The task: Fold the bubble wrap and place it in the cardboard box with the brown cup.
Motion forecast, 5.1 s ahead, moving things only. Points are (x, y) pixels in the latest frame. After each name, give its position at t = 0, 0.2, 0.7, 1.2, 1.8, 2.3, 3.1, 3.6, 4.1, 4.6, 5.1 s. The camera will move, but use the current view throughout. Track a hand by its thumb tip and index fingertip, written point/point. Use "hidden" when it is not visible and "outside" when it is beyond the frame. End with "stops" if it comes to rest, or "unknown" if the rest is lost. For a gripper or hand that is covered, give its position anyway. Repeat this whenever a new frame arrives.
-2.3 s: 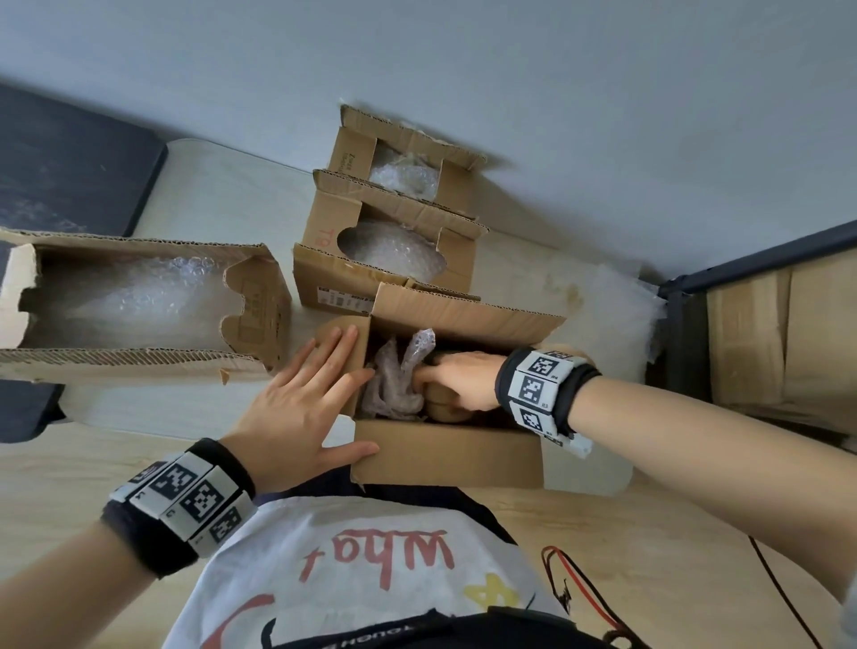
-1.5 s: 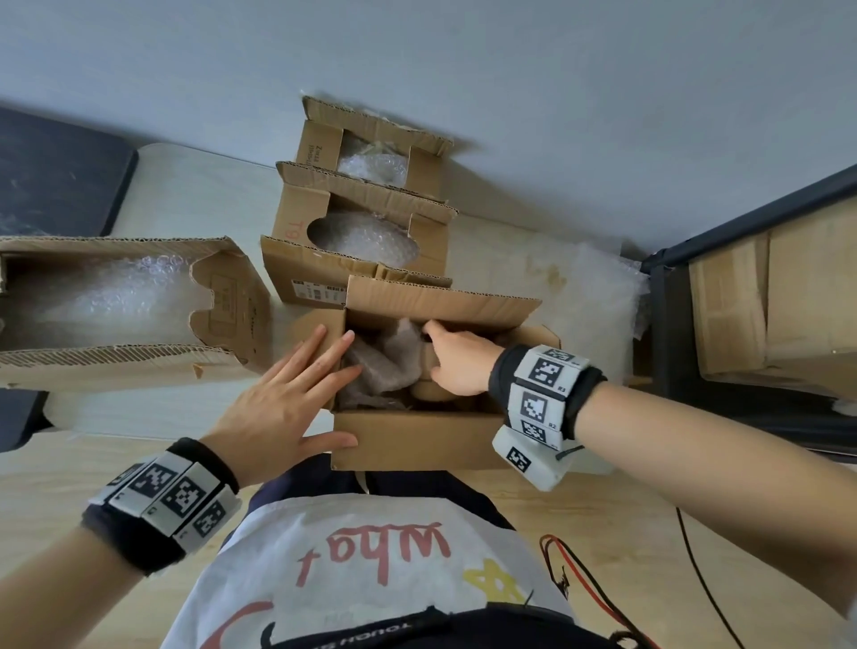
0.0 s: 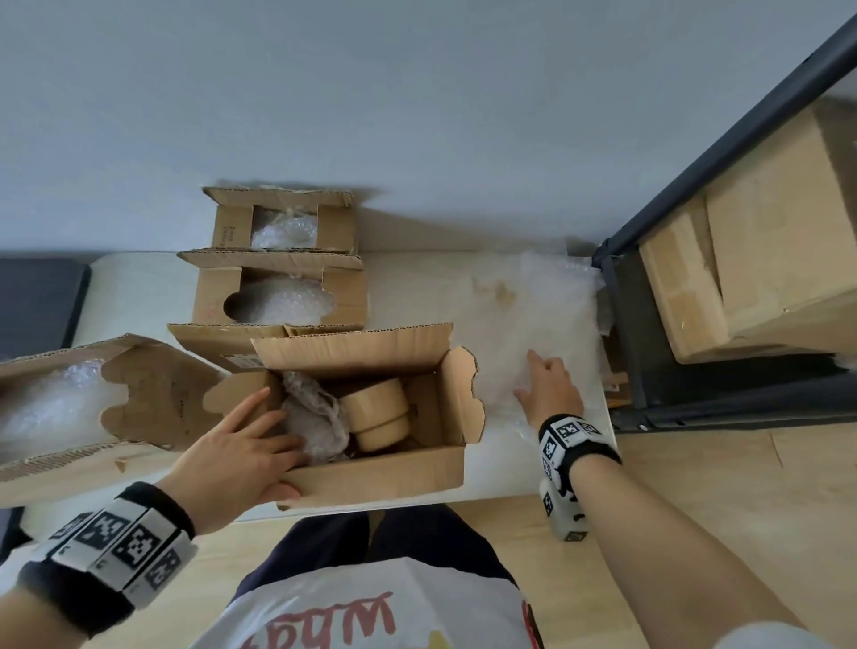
clear bubble wrap sheet: (516, 348) (518, 341) (563, 318) (469, 209) (403, 293) (359, 314) (323, 421) (312, 412) (316, 425) (320, 407) (320, 407)
left hand: (294, 498)/(276, 491) (302, 486)/(283, 484) (298, 533)/(312, 477) (386, 185)/(380, 74) (356, 236)/(345, 243) (329, 287)/(339, 265) (298, 479)/(264, 392) (304, 479)/(284, 420) (303, 474)/(285, 416) (297, 461)/(279, 399) (305, 464)/(272, 393)
right hand: (516, 388)/(530, 354) (530, 381)/(530, 372) (607, 333)/(606, 328) (565, 269)/(534, 247) (432, 299)/(437, 301) (387, 303)/(405, 229) (319, 395)/(315, 377) (340, 397)/(327, 391) (326, 420)/(338, 412) (333, 344)/(320, 339) (512, 368)/(550, 330)

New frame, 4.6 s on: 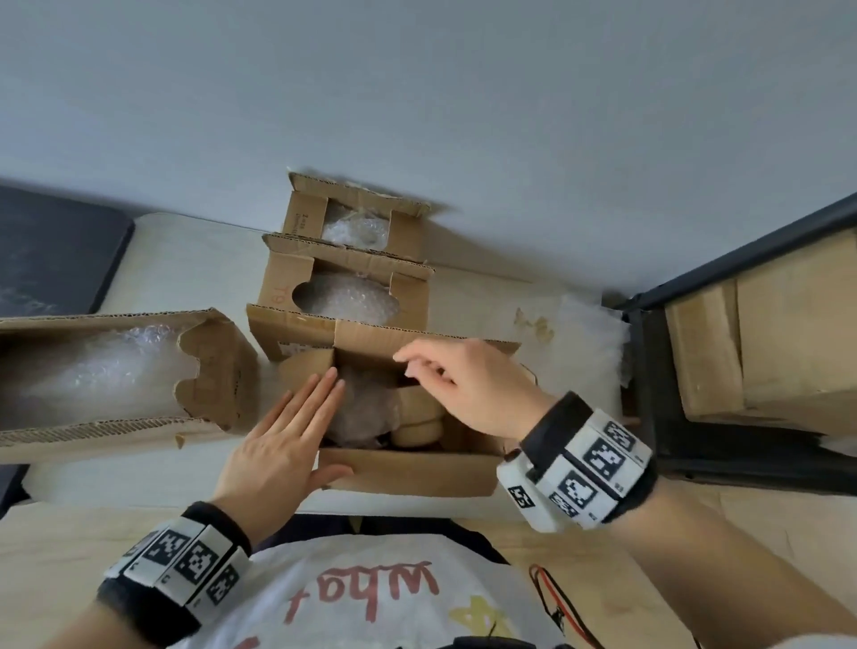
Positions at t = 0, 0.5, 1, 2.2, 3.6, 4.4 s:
clear bubble wrap sheet: hidden (546, 364) (549, 378) (500, 356) (468, 434) (490, 437)
left hand: (352, 462)/(331, 395) (357, 465)/(326, 389) (363, 470)/(328, 392) (481, 351)/(486, 350) (416, 478)/(410, 456) (429, 475)/(402, 459)
right hand: (420, 356)/(401, 348) (537, 399)/(576, 369) (565, 383)/(564, 382) (519, 403)/(510, 351) (467, 397)/(458, 395) (544, 401)/(549, 395)

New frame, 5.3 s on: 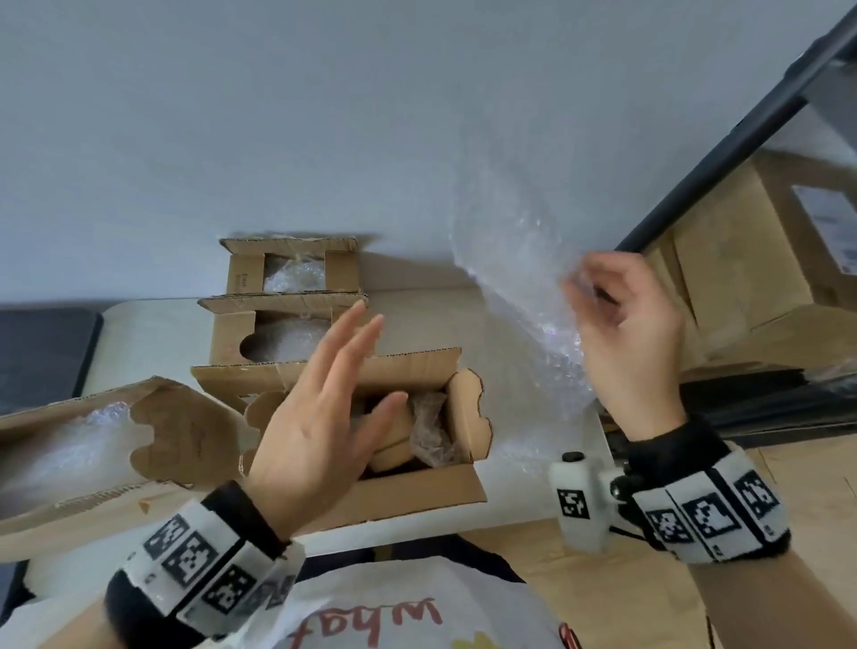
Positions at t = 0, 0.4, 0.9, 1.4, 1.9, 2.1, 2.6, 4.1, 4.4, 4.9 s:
clear bubble wrap sheet: (520, 261) (425, 291) (385, 328) (403, 372) (433, 444) (431, 446) (423, 435) stops
clear bubble wrap sheet: hidden hidden hidden hidden hidden hidden hidden (513, 374) (514, 374) (553, 329)
left hand: (405, 393)/(383, 318) (367, 292)/(373, 293) (287, 294)/(306, 294) (402, 349)/(394, 295) (366, 535)/(377, 503) (363, 552)/(363, 508) (360, 540)/(364, 498) (352, 500)/(309, 493) (355, 491)/(313, 490) (357, 501)/(354, 460)
right hand: (562, 288)/(570, 262) (480, 282)/(445, 285) (496, 308)/(467, 304) (423, 332)/(436, 291) (441, 413)/(446, 390) (450, 424)/(437, 407) (428, 465)/(425, 462) (506, 407)/(525, 376) (529, 411)/(531, 401) (610, 332)/(605, 330)

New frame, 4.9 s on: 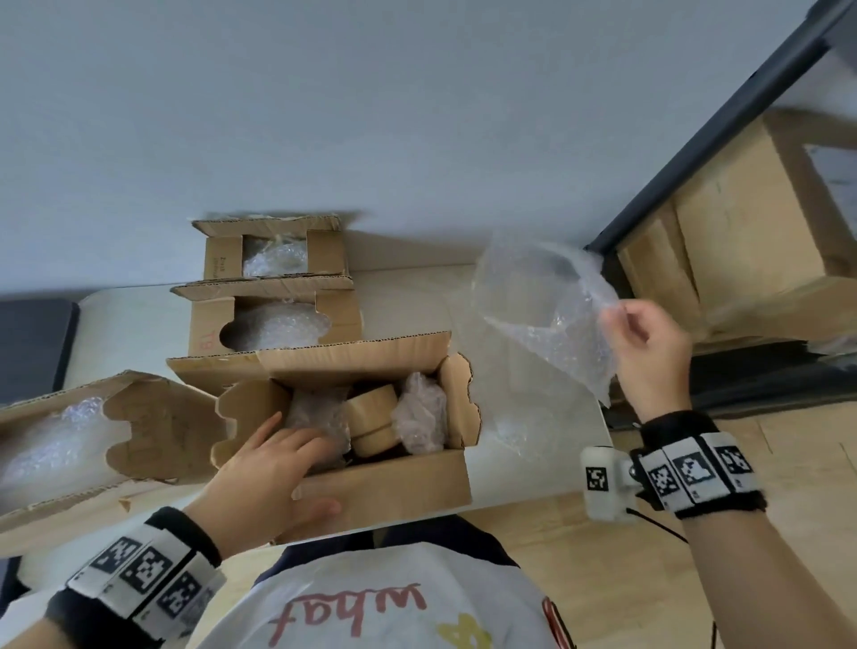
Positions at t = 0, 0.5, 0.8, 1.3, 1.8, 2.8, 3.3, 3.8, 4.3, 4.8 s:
clear bubble wrap sheet: (546, 308) (445, 285) (387, 341) (390, 288) (329, 393) (362, 406) (365, 400) stops
rectangular bubble wrap sheet: (536, 320) (536, 320) (536, 320) (536, 320) (536, 320) (536, 320) (536, 320) (536, 320) (548, 328) (587, 285)
left hand: (346, 492)/(343, 449) (396, 357)/(390, 229) (357, 327)/(359, 296) (312, 381)/(320, 319) (295, 501)/(293, 494) (342, 490)/(342, 400) (371, 489)/(346, 384) (343, 507)/(341, 475) (341, 469)/(332, 477) (346, 486)/(336, 481)
right hand: (606, 310)/(601, 308) (447, 273)/(428, 269) (403, 291)/(368, 271) (399, 309)/(408, 282) (373, 393)/(369, 412) (388, 407)/(374, 381) (396, 410)/(395, 379) (495, 314)/(488, 310) (520, 390)/(531, 370) (629, 297)/(620, 288)

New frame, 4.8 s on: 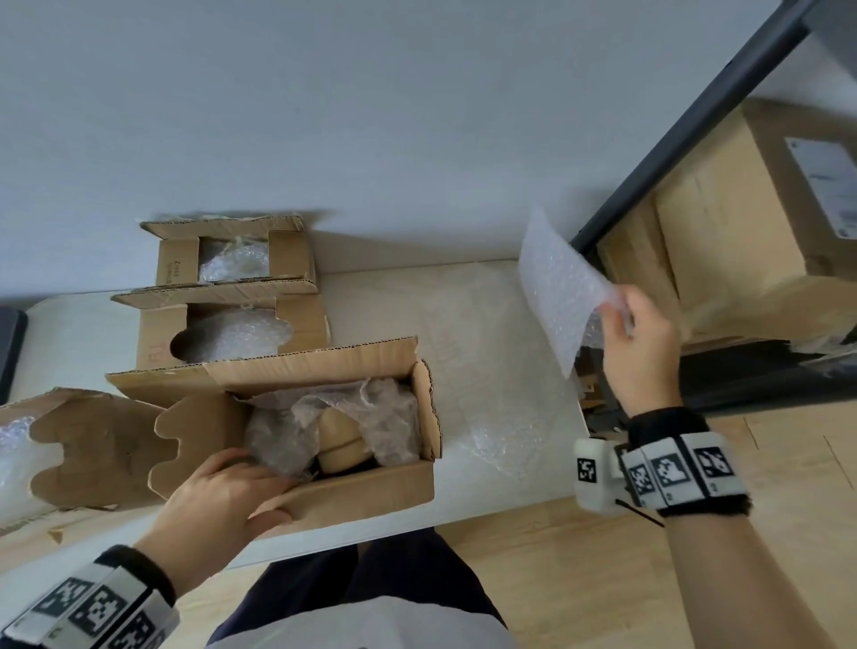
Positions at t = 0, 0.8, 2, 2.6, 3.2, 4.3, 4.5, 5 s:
rectangular bubble wrap sheet: (562, 288) (280, 291) (301, 405) (331, 435) (324, 439) (329, 457) (338, 460) (340, 460)
left hand: (305, 509)/(298, 501) (183, 383)/(199, 363) (203, 491)/(214, 491) (269, 478)/(294, 479) (255, 432)/(281, 403) (267, 480)/(281, 490) (277, 488)/(284, 486) (290, 523)/(249, 444)
right hand: (606, 300)/(597, 291) (413, 291)/(399, 199) (409, 409)/(409, 430) (406, 448)/(399, 460) (401, 415)/(379, 403) (402, 458)/(393, 466) (402, 429)/(369, 417) (474, 416)/(499, 369)

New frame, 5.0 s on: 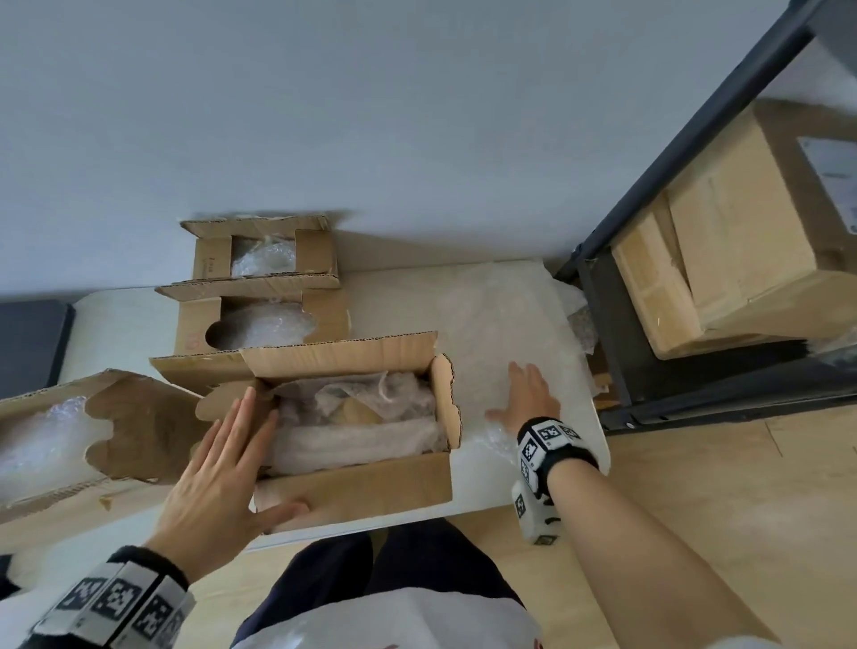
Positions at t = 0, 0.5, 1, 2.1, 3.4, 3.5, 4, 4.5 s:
rectangular bubble wrap sheet: (506, 368) (504, 389) (532, 323) (340, 368) (342, 415) (347, 418) (351, 419) (355, 417)
left hand: (313, 497)/(275, 426) (315, 495)/(269, 399) (331, 440)/(335, 390) (218, 329)/(214, 280) (299, 435)/(307, 401) (304, 443)/(308, 402) (283, 454)/(314, 435) (287, 479)/(274, 456)
right hand: (487, 409)/(512, 364) (505, 403)/(507, 396) (556, 305)/(541, 284) (447, 335)/(436, 274) (397, 429)/(383, 382) (403, 434)/(388, 381) (417, 413)/(413, 405) (474, 361)/(462, 349)

